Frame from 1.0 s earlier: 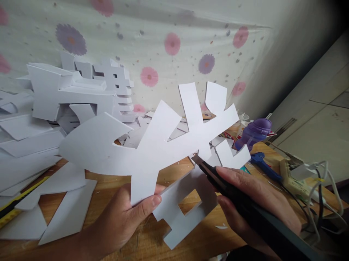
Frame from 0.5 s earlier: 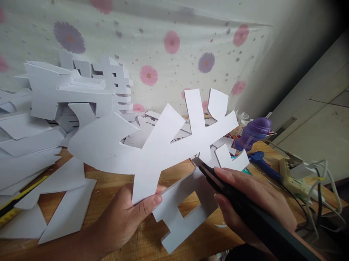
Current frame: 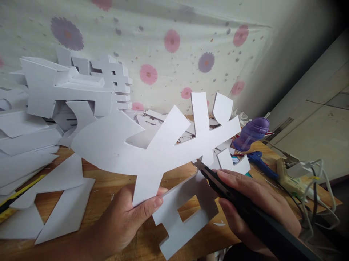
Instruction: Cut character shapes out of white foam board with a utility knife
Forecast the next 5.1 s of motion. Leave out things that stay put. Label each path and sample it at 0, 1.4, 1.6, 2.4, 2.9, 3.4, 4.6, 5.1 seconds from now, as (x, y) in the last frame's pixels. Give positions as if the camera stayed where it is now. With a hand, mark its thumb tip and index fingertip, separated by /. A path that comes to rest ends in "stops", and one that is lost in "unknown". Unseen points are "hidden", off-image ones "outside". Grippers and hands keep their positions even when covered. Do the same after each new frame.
white foam board character cutout: (172, 157) (177, 160) (176, 161) (176, 157) (174, 147) (130, 199) (147, 121) (229, 225)
black utility knife: (251, 214) (258, 224) (260, 226) (269, 229) outside hidden hidden outside
left hand: (164, 196)/(169, 195) (163, 198)/(168, 198) (164, 198)/(169, 198) (162, 198)/(168, 197) (128, 197)/(151, 192) unknown
right hand: (223, 196)/(220, 176) (225, 197)/(217, 180) (220, 196)/(212, 180) (221, 193)/(219, 179) (315, 211)/(324, 161) outside/(328, 199) outside unknown

